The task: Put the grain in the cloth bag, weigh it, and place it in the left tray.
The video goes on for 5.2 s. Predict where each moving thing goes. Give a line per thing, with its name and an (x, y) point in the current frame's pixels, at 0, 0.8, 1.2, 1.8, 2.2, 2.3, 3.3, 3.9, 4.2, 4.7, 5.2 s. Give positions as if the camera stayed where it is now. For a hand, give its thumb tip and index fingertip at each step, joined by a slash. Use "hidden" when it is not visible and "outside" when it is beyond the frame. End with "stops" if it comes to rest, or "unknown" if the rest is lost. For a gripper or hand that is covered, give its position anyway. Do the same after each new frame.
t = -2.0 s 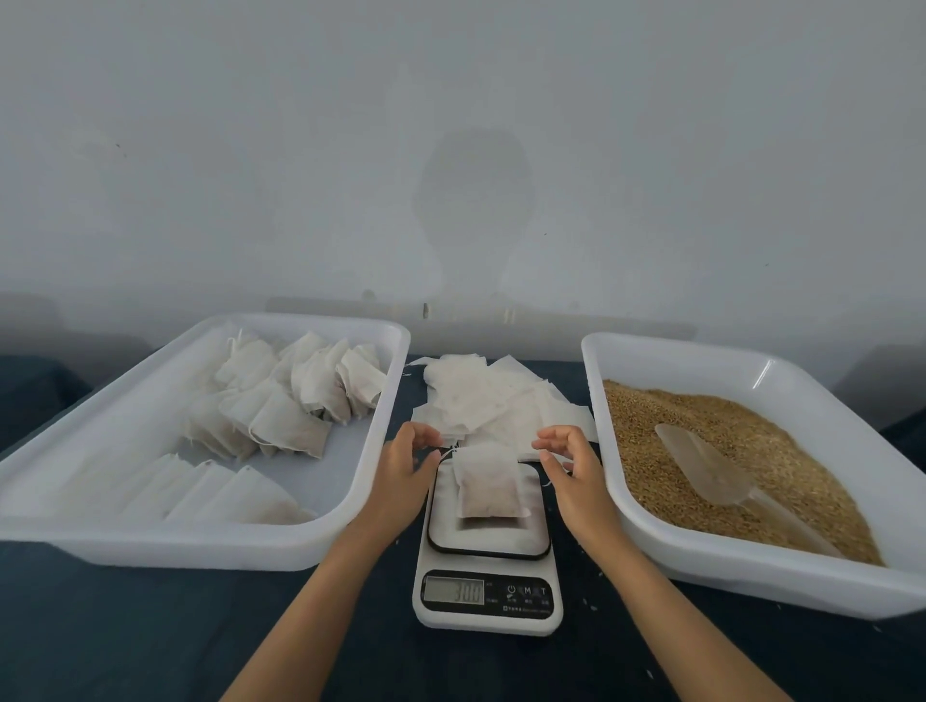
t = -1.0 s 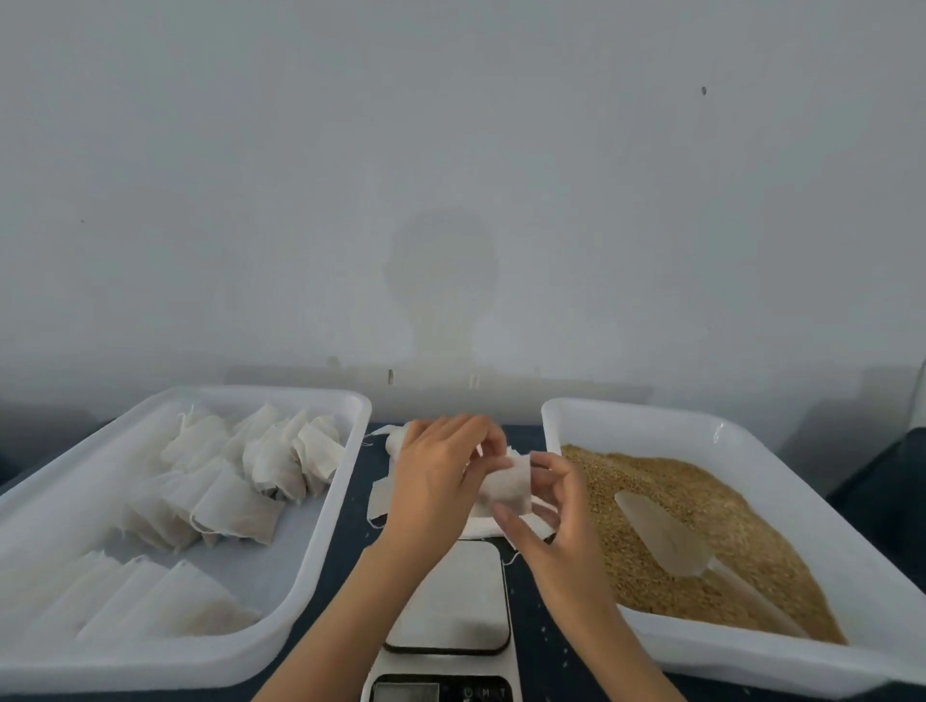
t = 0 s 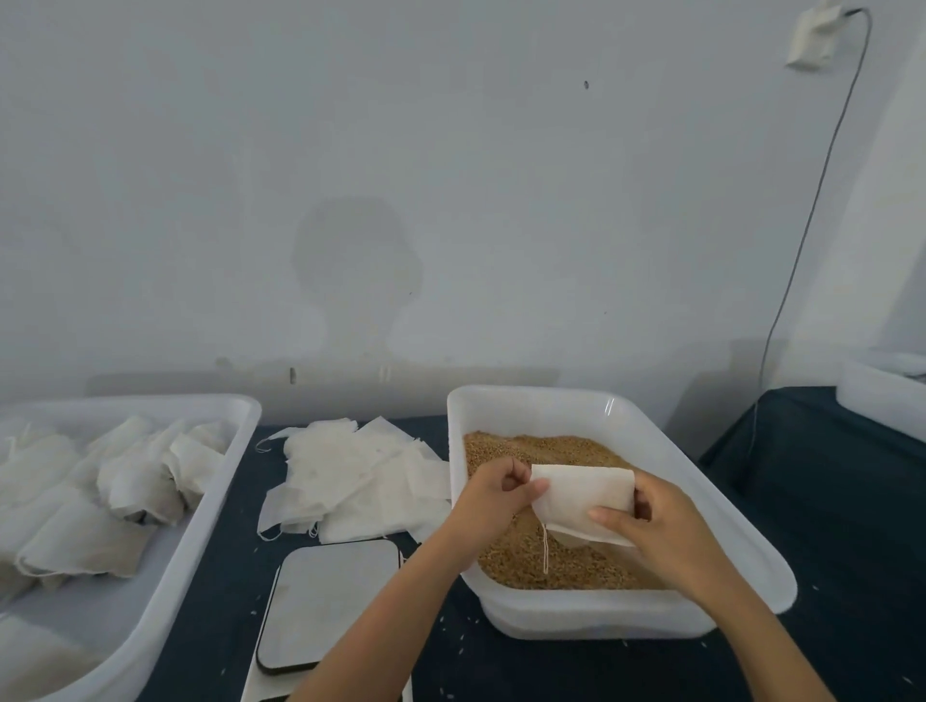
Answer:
white cloth drawstring bag: (582, 502) (552, 522) (445, 464) (344, 564) (345, 570) (345, 570) (345, 569) (108, 559) (44, 645) (46, 631) outside
left hand: (545, 479)/(532, 491) (566, 477)/(566, 469) (421, 445)/(422, 461) (317, 544)/(302, 542) (264, 546)/(265, 534) (260, 553)/(263, 541) (362, 528)/(329, 490) (69, 512)/(54, 508) (38, 636)/(59, 614) (28, 648)/(19, 601) (115, 518)/(91, 503)
right hand: (583, 510)/(593, 480) (536, 492)/(553, 507) (441, 453)/(441, 449) (342, 537)/(347, 546) (397, 531)/(399, 506) (399, 535)/(399, 511) (351, 521)/(354, 497) (141, 490)/(91, 501) (99, 630)/(86, 658) (74, 680)/(53, 687) (286, 451)/(257, 461)

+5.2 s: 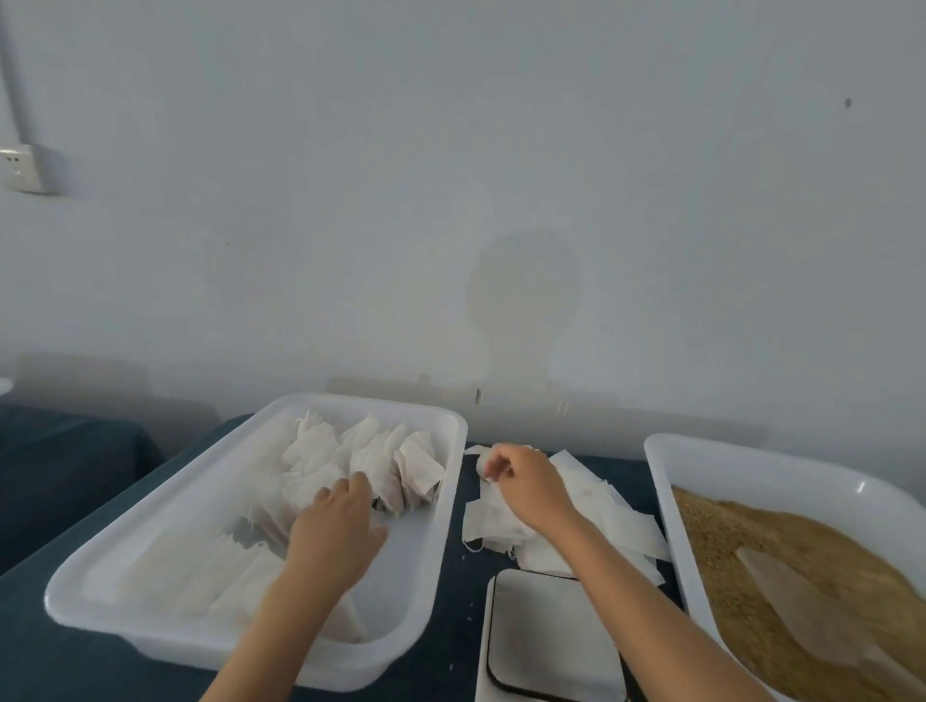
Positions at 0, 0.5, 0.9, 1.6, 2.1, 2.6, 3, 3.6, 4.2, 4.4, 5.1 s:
white cloth drawstring bag: hidden hidden (531, 458) (818, 564) (809, 575) (797, 566) (804, 572) (829, 603) (825, 583) (832, 586) (776, 636)
clear plastic scoop: (817, 622) (817, 622) (817, 622) (817, 622) hidden hidden hidden hidden hidden hidden (876, 636)
left hand: (385, 503)/(369, 486) (426, 526)/(410, 507) (430, 501)/(422, 493) (789, 522)/(781, 532) (827, 567)/(805, 572) (793, 525)/(810, 566) (806, 567)/(792, 560) (804, 551)/(817, 550) (826, 591)/(816, 591) (813, 546)/(798, 560) (768, 544)/(773, 542)
right hand: (508, 472)/(483, 477) (529, 500)/(525, 495) (546, 441)/(568, 463) (785, 524)/(786, 527) (811, 530)/(783, 557) (797, 538)/(774, 563) (791, 560)/(782, 571) (816, 586)/(829, 604) (838, 624)/(843, 618) (849, 644)/(852, 575) (923, 622)/(884, 607)

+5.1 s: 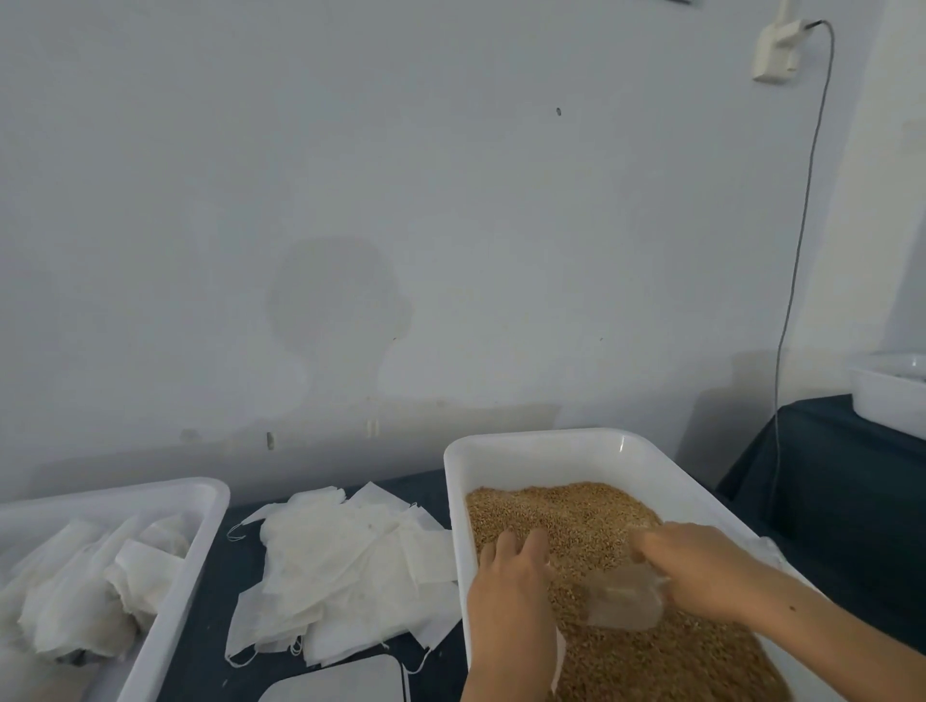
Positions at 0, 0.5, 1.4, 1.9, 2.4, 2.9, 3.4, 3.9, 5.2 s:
white cloth drawstring bag: (556, 644) (551, 609) (556, 613) (556, 607) (537, 568) (526, 554) (438, 570) (328, 699) outside
clear plastic scoop: (637, 595) (620, 563) (647, 531) (630, 516) (662, 564) (602, 601) (597, 603) stops
left hand: (540, 545)/(544, 540) (571, 579)/(550, 570) (574, 572)/(567, 567) (567, 566)/(563, 564) (507, 535)/(530, 535) (493, 512)/(506, 520) (435, 508)/(439, 532) (295, 700)/outside (217, 687)/(221, 676)
right hand: (664, 568)/(639, 562) (640, 575)/(619, 542) (671, 517)/(631, 495) (659, 474)/(602, 457) (690, 550)/(655, 533) (622, 590)/(602, 570) (444, 583)/(433, 551) (327, 666)/(355, 692) (402, 635)/(393, 616)

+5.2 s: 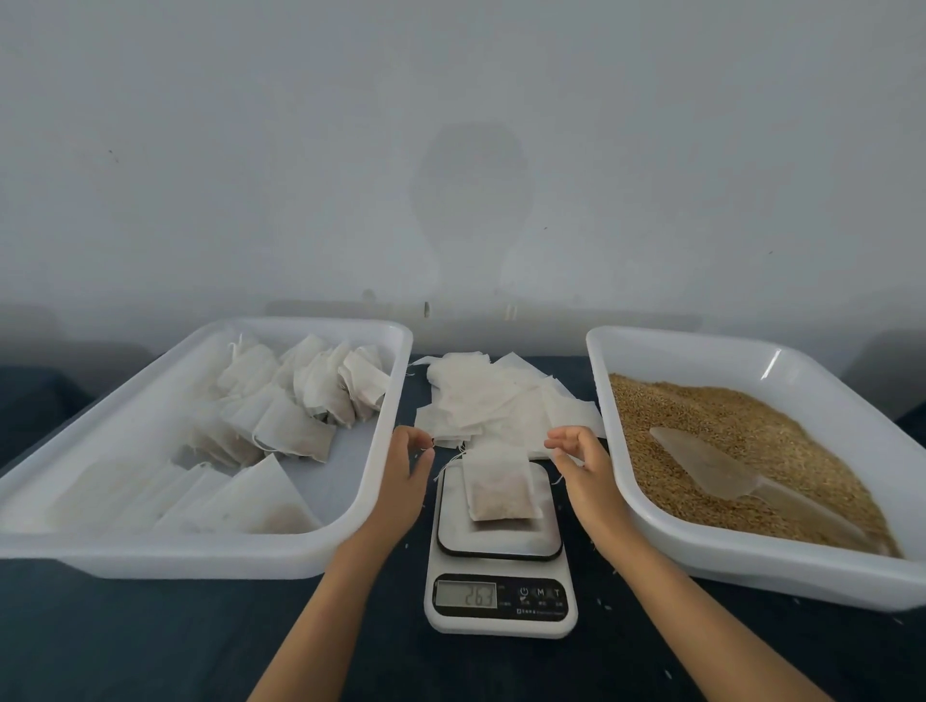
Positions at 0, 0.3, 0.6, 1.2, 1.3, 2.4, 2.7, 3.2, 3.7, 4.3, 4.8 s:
white cloth drawstring bag: (499, 485) (501, 483) (508, 486) (323, 427) (307, 463) (261, 510) (268, 499) stops
white cloth drawstring bag: hidden hidden hidden hidden hidden hidden hidden hidden (492, 360) (704, 407) (737, 457)
left hand: (425, 447)/(428, 442) (466, 451)/(461, 438) (512, 455)/(495, 422) (310, 382)/(291, 391) (308, 425)/(283, 428) (278, 465)/(256, 459) (324, 415)/(307, 413) (366, 412)/(353, 415) (369, 393)/(370, 400) (661, 382)/(669, 374) (772, 447)/(737, 434)
right hand: (554, 450)/(548, 435) (524, 450)/(522, 443) (503, 444)/(509, 440) (363, 379)/(347, 364) (339, 410)/(316, 418) (306, 507)/(274, 524) (412, 383)/(379, 399) (469, 401)/(482, 387) (521, 348)/(510, 353) (701, 385)/(708, 401) (723, 431)/(723, 430)

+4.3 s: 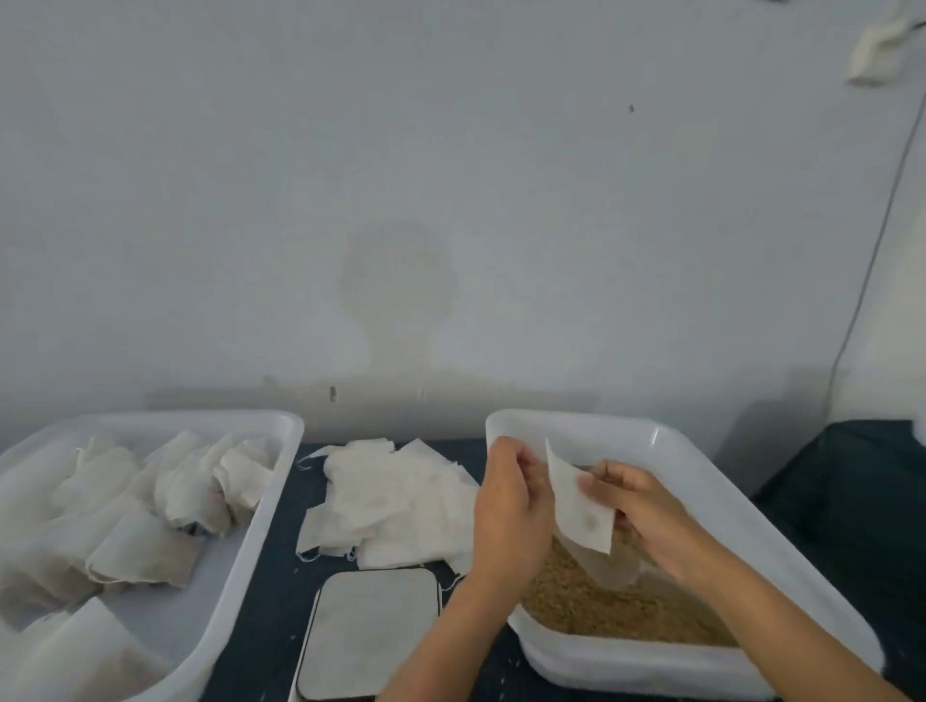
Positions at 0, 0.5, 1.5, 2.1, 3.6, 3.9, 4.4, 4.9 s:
white cloth drawstring bag: (579, 501) (614, 550) (591, 543) (593, 542) (567, 491) (570, 510) (560, 533) (566, 539)
clear plastic scoop: (619, 566) hidden hidden hidden (629, 544) (639, 563) (632, 577) (668, 520)
left hand: (536, 479)/(538, 473) (639, 541)/(610, 528) (594, 507)/(600, 527) (603, 516)/(597, 528) (569, 479)/(573, 476) (574, 502)/(574, 498) (563, 513)/(569, 510) (575, 528)/(568, 522)
right hand: (575, 479)/(582, 495) (604, 521)/(603, 520) (590, 511)/(583, 520) (595, 512)/(588, 527) (656, 551)/(655, 548) (655, 545)/(640, 535) (678, 573)/(665, 568) (712, 521)/(704, 518)

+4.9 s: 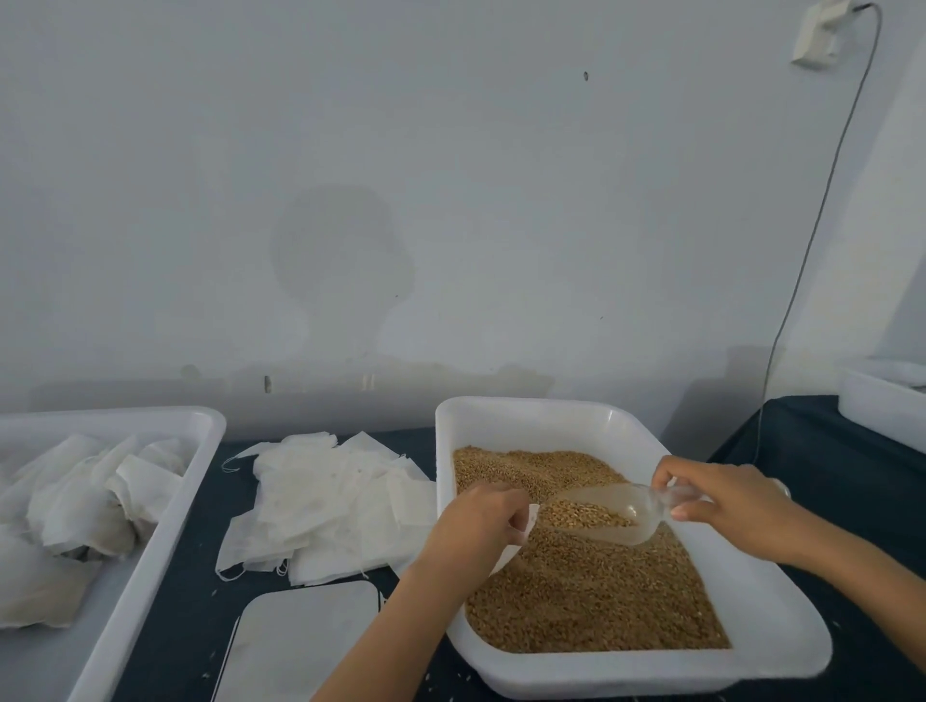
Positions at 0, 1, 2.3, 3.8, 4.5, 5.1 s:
white cloth drawstring bag: (517, 537) (516, 534) (505, 504) (311, 612) (315, 613) (250, 546)
clear plastic scoop: (621, 512) (604, 474) (580, 550) stops
left hand: (526, 525)/(518, 519) (530, 507)/(525, 513) (491, 451)/(493, 458) (247, 551)/(250, 550) (237, 560)/(237, 559) (248, 514)/(236, 522)
right hand: (665, 512)/(657, 509) (649, 433)/(633, 442) (521, 487)/(510, 483) (376, 575)/(371, 549) (371, 566)/(375, 546) (256, 517)/(250, 490)

